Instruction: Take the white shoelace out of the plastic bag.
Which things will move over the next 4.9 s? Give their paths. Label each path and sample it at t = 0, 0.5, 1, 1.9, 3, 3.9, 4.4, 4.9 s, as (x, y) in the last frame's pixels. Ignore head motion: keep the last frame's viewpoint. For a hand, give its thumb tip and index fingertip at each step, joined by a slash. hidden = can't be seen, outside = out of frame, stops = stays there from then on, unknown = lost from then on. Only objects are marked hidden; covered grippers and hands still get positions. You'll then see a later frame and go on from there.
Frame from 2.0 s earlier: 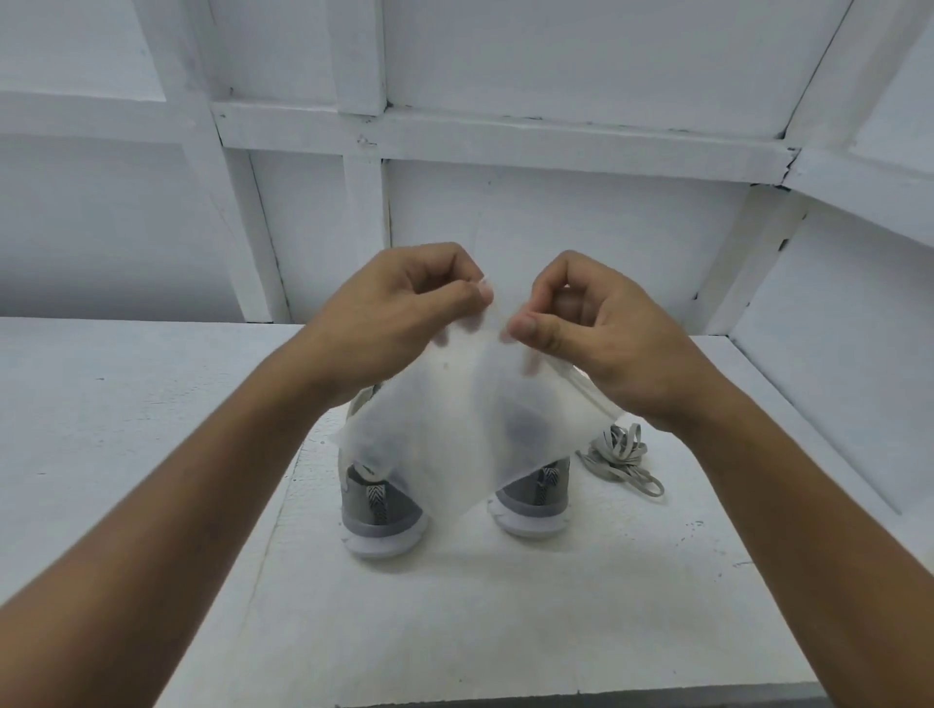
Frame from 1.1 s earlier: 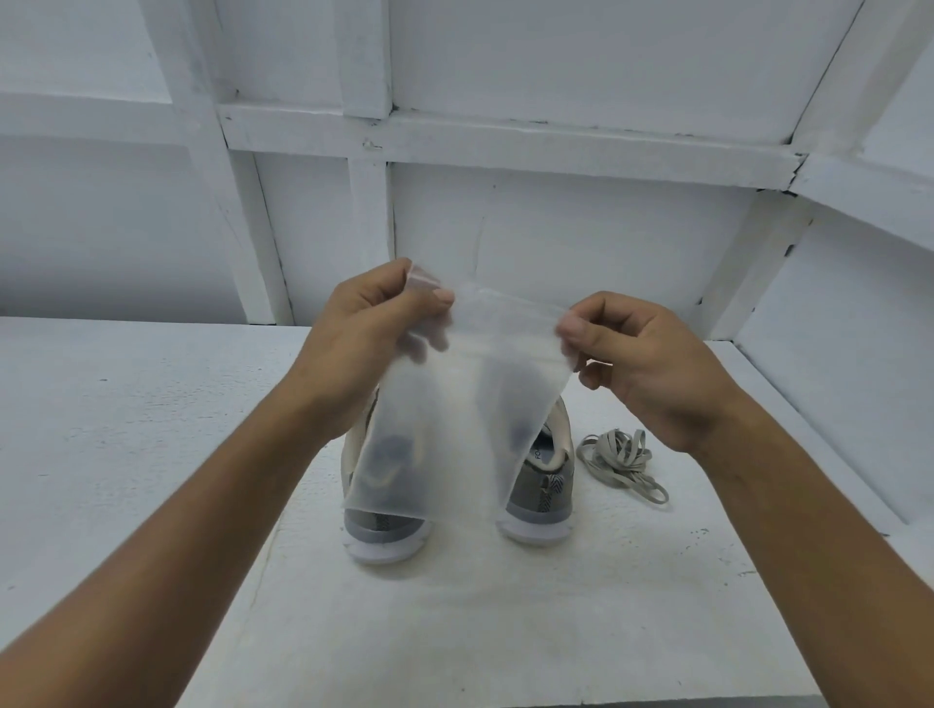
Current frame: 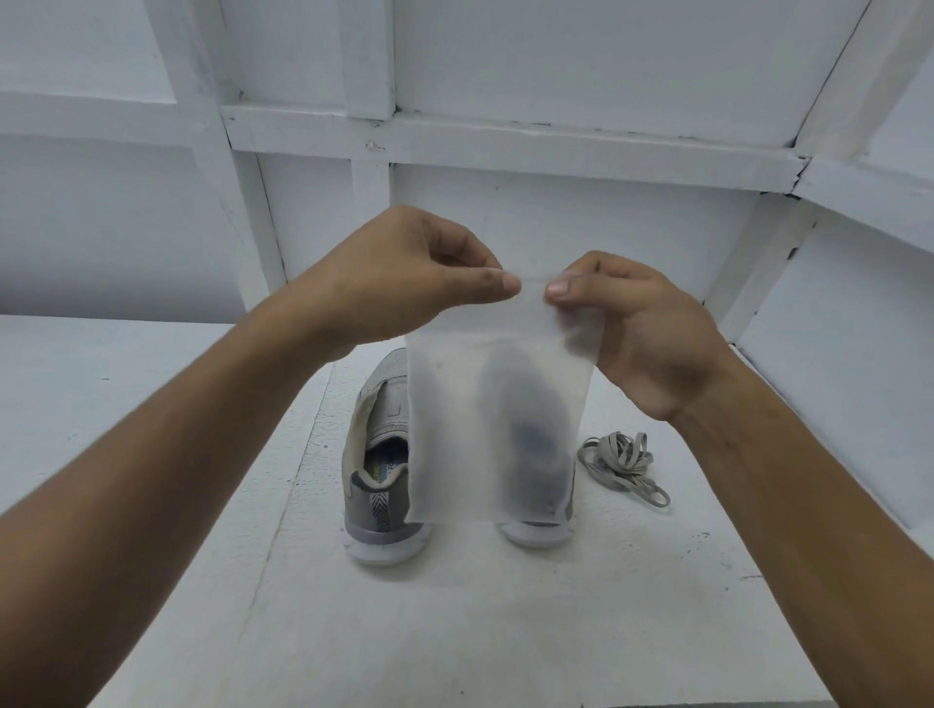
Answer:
translucent plastic bag: (498, 397) (508, 385) (501, 412) (575, 300) (639, 385) (622, 384) stops
off-white shoelace: (625, 455) (625, 455) (625, 455) (625, 455) (625, 455) (625, 455) (617, 448) (689, 401)
left hand: (526, 277)/(506, 288) (500, 291)/(453, 311) (485, 287)/(444, 312) (499, 344)/(488, 334) (598, 369)/(574, 368) (586, 345)/(591, 342) (509, 379)/(527, 380) (532, 365)/(544, 364)
right hand: (541, 303)/(561, 301) (559, 305)/(566, 313) (564, 314)/(555, 316) (653, 257)/(648, 267) (680, 378)/(686, 379) (635, 397)/(636, 398) (607, 446)/(627, 456) (691, 395)/(703, 398)

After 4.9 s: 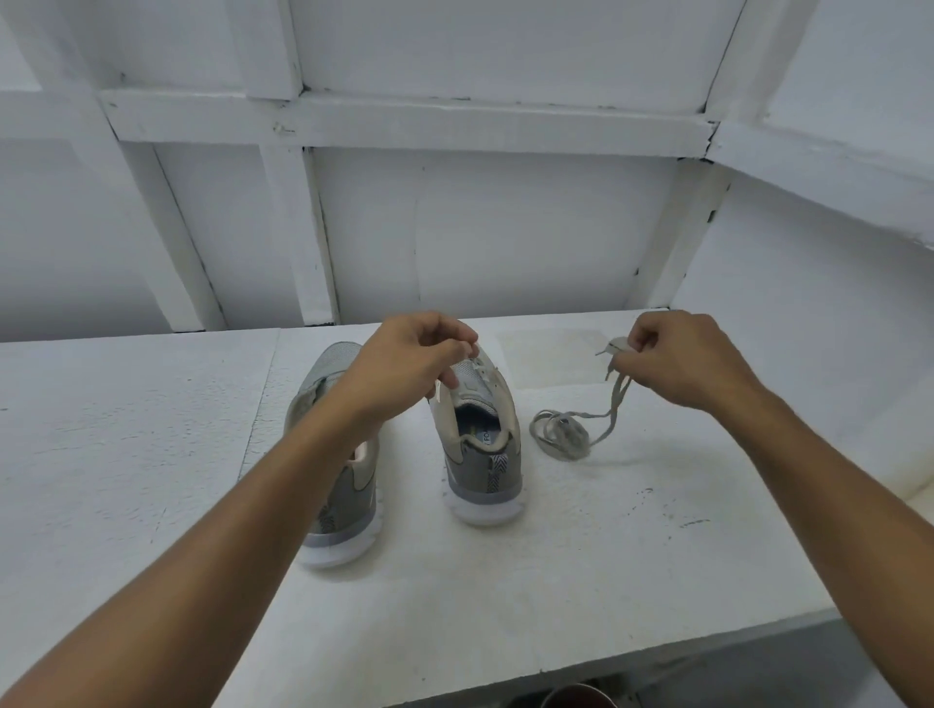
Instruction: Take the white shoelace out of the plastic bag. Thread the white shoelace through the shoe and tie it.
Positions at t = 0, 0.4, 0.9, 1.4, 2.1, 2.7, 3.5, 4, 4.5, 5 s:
off-white shoelace: (620, 365) (616, 303) (465, 229) (444, 235) (405, 205) (358, 217) (401, 348) (405, 364) (416, 383) (396, 419)
off-white shoelace: (562, 434) (562, 434) (562, 434) (562, 434) (542, 433) (571, 419) (538, 420) stops
left hand: (463, 346)/(475, 343) (491, 325)/(501, 295) (474, 249)/(462, 213) (430, 239)/(454, 232) (411, 227)/(425, 204) (352, 242)/(370, 213) (382, 343)/(391, 345) (385, 359)/(400, 365) (375, 302)/(365, 333) (386, 312)/(362, 346)
right hand: (621, 359)/(632, 361) (619, 283)/(626, 285) (450, 196)/(461, 200) (504, 344)/(471, 337) (522, 372)/(528, 376) (641, 331)/(632, 328) (578, 412)/(559, 390) (397, 352)/(416, 352) (415, 367)/(425, 362) (388, 339)/(388, 341)

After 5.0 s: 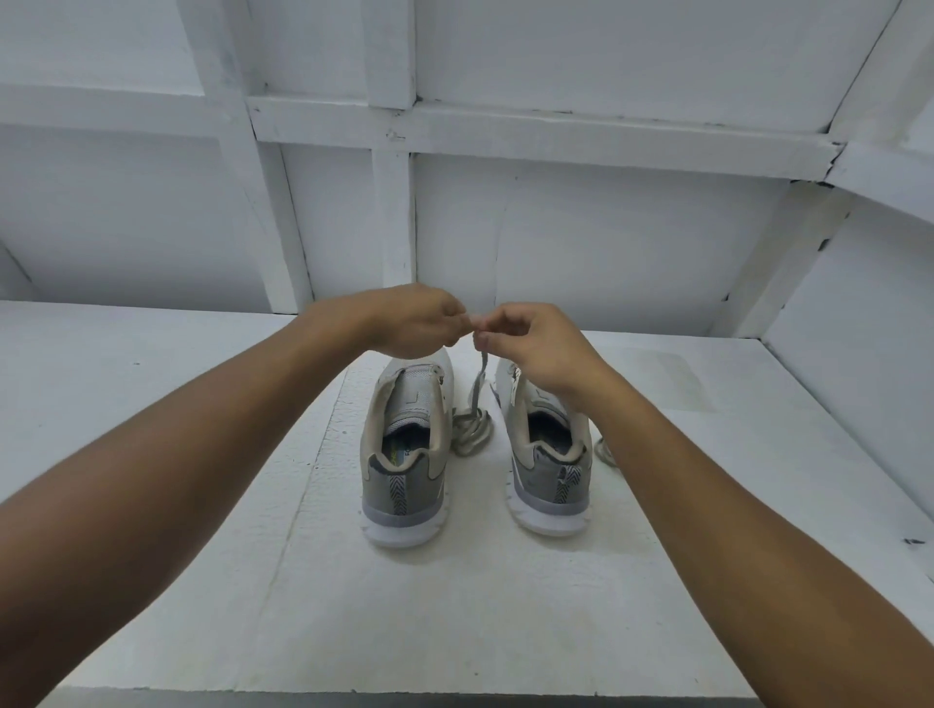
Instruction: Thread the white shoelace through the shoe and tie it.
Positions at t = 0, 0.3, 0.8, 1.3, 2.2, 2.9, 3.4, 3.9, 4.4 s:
left hand: (477, 312)/(451, 342) (465, 307)/(445, 340) (424, 369)/(426, 369) (431, 373)/(430, 370) (431, 377)/(431, 375) (400, 338)/(398, 355) (411, 362)/(393, 375) (387, 373)/(392, 380) (387, 375)/(394, 380)
right hand: (475, 338)/(474, 340) (470, 328)/(468, 323) (460, 353)/(452, 359) (459, 361)/(451, 367) (453, 363)/(439, 372) (422, 345)/(418, 350) (422, 361)/(415, 366) (417, 376)/(408, 380) (413, 374)/(407, 377)

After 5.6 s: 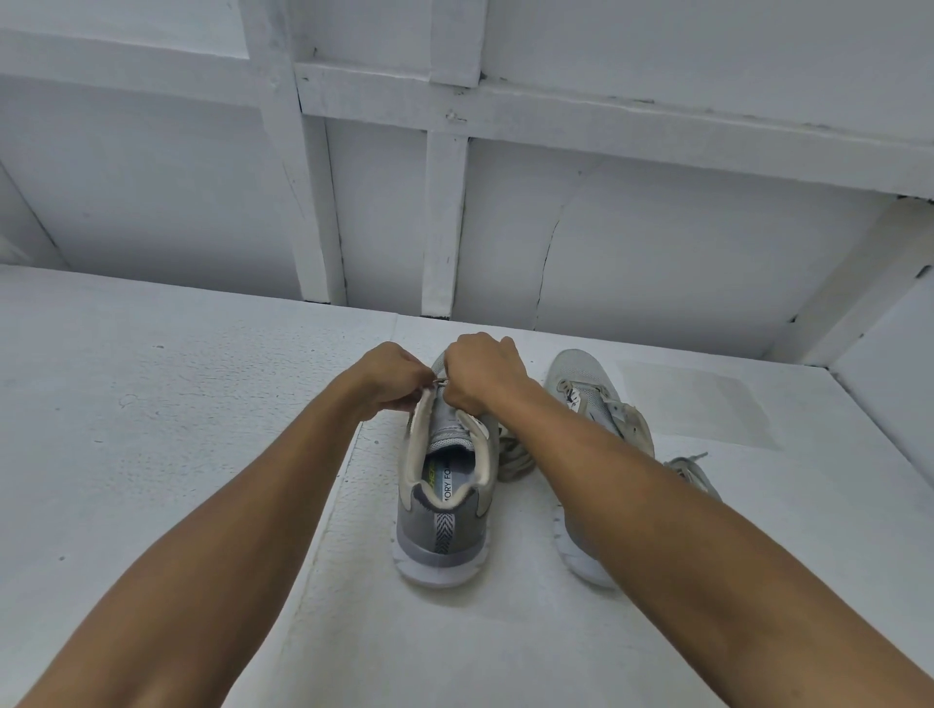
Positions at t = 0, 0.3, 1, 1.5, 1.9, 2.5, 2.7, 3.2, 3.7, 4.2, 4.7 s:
off-white shoelace: (514, 453) (514, 452) (445, 378) (459, 383) (435, 377) (435, 378) (435, 381) (491, 408) (472, 390) (474, 393) (485, 389)
left hand: (427, 381)/(430, 392) (429, 383)/(433, 389) (362, 328)/(374, 328) (434, 379)/(422, 381) (363, 323)/(353, 275) (362, 316)/(349, 307) (395, 352)/(405, 361) (452, 370)/(457, 362) (463, 385)/(469, 385) (466, 390)/(472, 391) (483, 398)/(482, 391)
right hand: (459, 376)/(465, 377) (463, 377)/(463, 378) (482, 408)/(486, 401) (497, 405)/(494, 408) (498, 406)/(491, 407) (499, 407)/(494, 411) (499, 407)/(491, 413) (524, 334)/(522, 352) (493, 398)/(487, 405) (499, 412)/(491, 405) (495, 392)/(486, 398)

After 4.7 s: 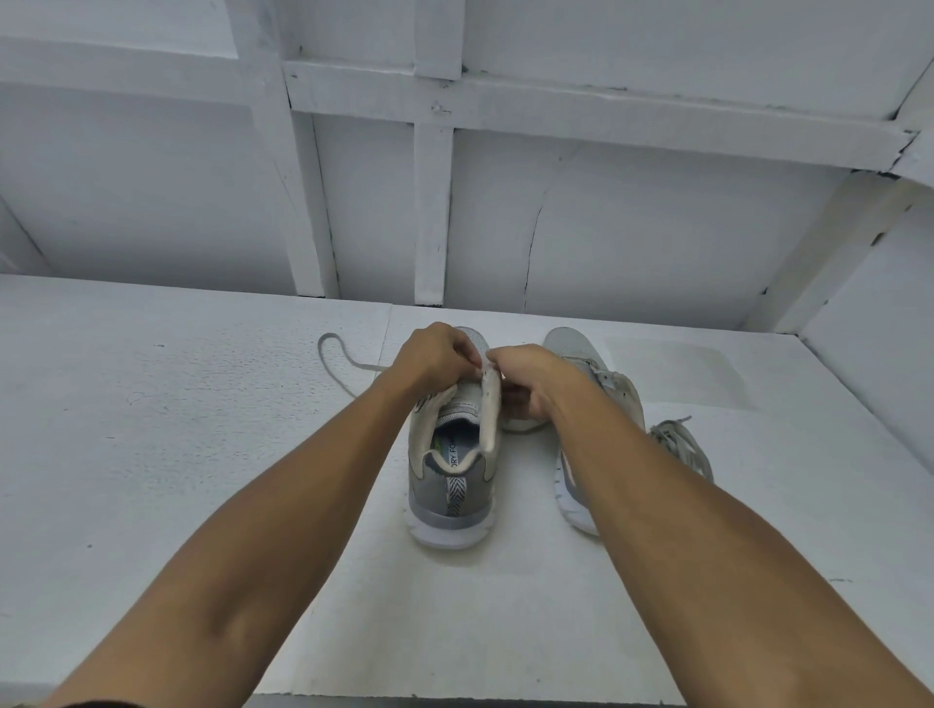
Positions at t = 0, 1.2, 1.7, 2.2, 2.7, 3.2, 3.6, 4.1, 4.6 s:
off-white shoelace: (483, 366) (497, 345) (525, 312) (536, 343) (517, 400) (516, 383) (530, 430) (529, 442) (517, 443)
left hand: (481, 376)/(480, 369) (418, 364)/(418, 401) (418, 365)/(424, 393) (478, 332)/(496, 328) (497, 335)/(495, 346) (578, 249)/(571, 257) (575, 405)/(568, 405) (491, 366)/(487, 356) (448, 364)/(433, 376)
right hand: (492, 369)/(485, 374) (576, 239)/(571, 234) (646, 168)/(653, 169) (603, 187)/(618, 206) (529, 366)/(521, 379) (542, 262)/(528, 279) (584, 254)/(567, 267) (550, 244)/(535, 253) (463, 356)/(455, 356)

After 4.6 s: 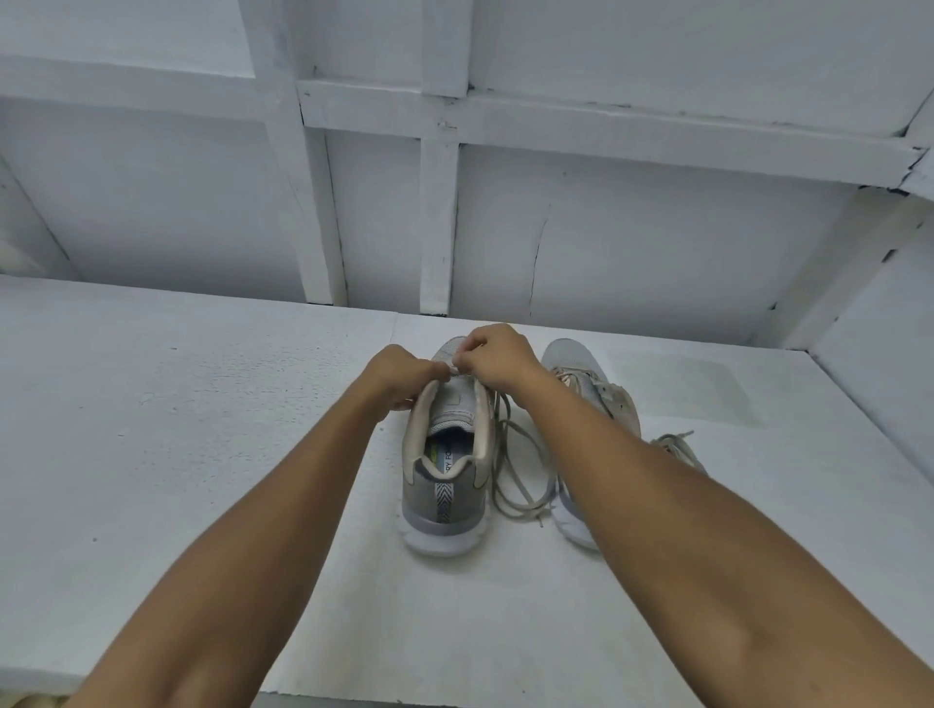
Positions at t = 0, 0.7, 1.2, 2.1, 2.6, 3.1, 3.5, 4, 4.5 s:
off-white shoelace: (514, 453) (512, 457) (509, 467) (419, 371) (427, 371) (438, 374) (453, 375) (469, 382) (469, 385)
left hand: (447, 372)/(432, 384) (430, 379)/(430, 383) (422, 373)/(426, 385) (310, 298)/(312, 291) (369, 335)/(365, 307) (385, 344)/(376, 347) (434, 341)/(439, 346) (468, 383)/(473, 381) (468, 382)/(472, 381)
right hand: (462, 364)/(454, 364) (447, 379)/(448, 380) (452, 378)/(444, 380) (470, 405)/(489, 412) (474, 404)/(490, 414) (476, 405)/(491, 414) (464, 381)/(480, 397) (487, 389)/(489, 395) (490, 404)/(487, 408)

